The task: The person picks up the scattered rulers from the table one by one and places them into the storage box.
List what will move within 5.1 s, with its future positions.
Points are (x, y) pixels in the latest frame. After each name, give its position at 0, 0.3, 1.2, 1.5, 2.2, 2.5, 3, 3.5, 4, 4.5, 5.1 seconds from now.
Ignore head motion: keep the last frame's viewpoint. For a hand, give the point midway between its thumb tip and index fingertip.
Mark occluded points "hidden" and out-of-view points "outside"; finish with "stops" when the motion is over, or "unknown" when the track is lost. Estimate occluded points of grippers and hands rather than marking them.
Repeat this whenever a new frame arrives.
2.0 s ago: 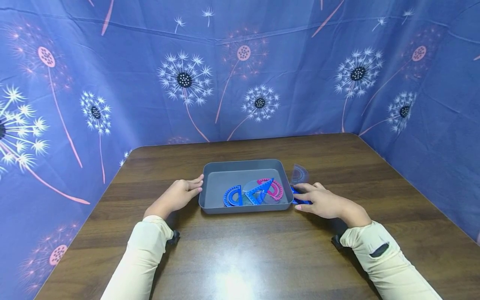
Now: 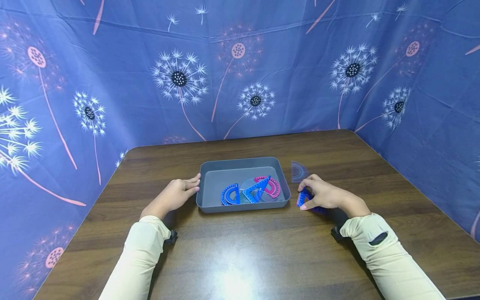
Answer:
blue triangle ruler: (306, 201) (306, 201) (309, 200) (312, 198) (317, 200) (320, 201) (310, 178) (302, 159) (272, 172) (263, 188) (265, 195)
right hand: (305, 201) (305, 200) (306, 195) (308, 190) (318, 182) (324, 182) (331, 168) (327, 154) (291, 164) (279, 178) (279, 193)

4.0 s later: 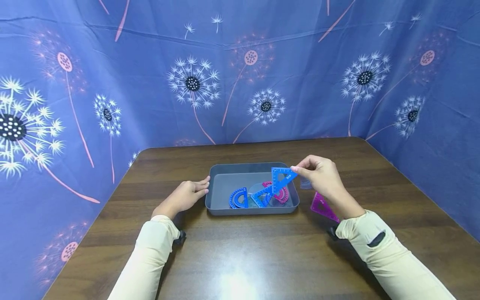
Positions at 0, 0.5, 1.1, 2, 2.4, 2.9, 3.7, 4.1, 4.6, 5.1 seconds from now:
blue triangle ruler: (281, 178) (272, 193) (273, 200) (267, 202) stops
right hand: (300, 170) (288, 184) (288, 199) (284, 208) (283, 207) (283, 206) (306, 188) (320, 187) (320, 198) (320, 202)

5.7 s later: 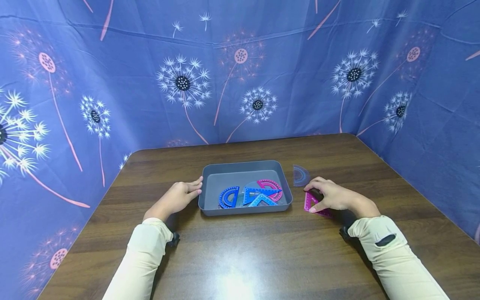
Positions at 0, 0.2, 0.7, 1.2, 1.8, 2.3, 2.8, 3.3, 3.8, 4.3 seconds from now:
pink triangle ruler: (312, 204) (312, 204) (313, 203) (314, 206) (318, 209) (318, 200) (321, 191) (315, 176) (299, 173) (271, 187)
right hand: (313, 202) (312, 202) (311, 201) (314, 203) (317, 205) (317, 194) (324, 182) (325, 168) (311, 165) (277, 177)

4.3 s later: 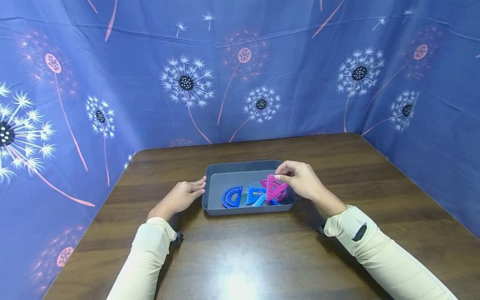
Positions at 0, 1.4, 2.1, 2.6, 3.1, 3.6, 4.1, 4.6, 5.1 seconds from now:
pink triangle ruler: (275, 187) (257, 201) stops
right hand: (281, 177) (263, 200) (263, 202) (263, 202) (267, 188) (302, 155) (304, 165) (300, 174) (301, 174)

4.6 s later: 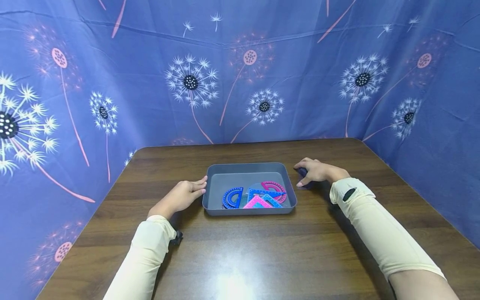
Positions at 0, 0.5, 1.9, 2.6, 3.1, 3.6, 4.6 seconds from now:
clear protractor: (304, 176) (303, 176) (300, 178) (301, 178) (306, 182) (317, 186) (283, 196)
right hand: (301, 177) (302, 177) (298, 178) (300, 179) (310, 174) (327, 172) (296, 186)

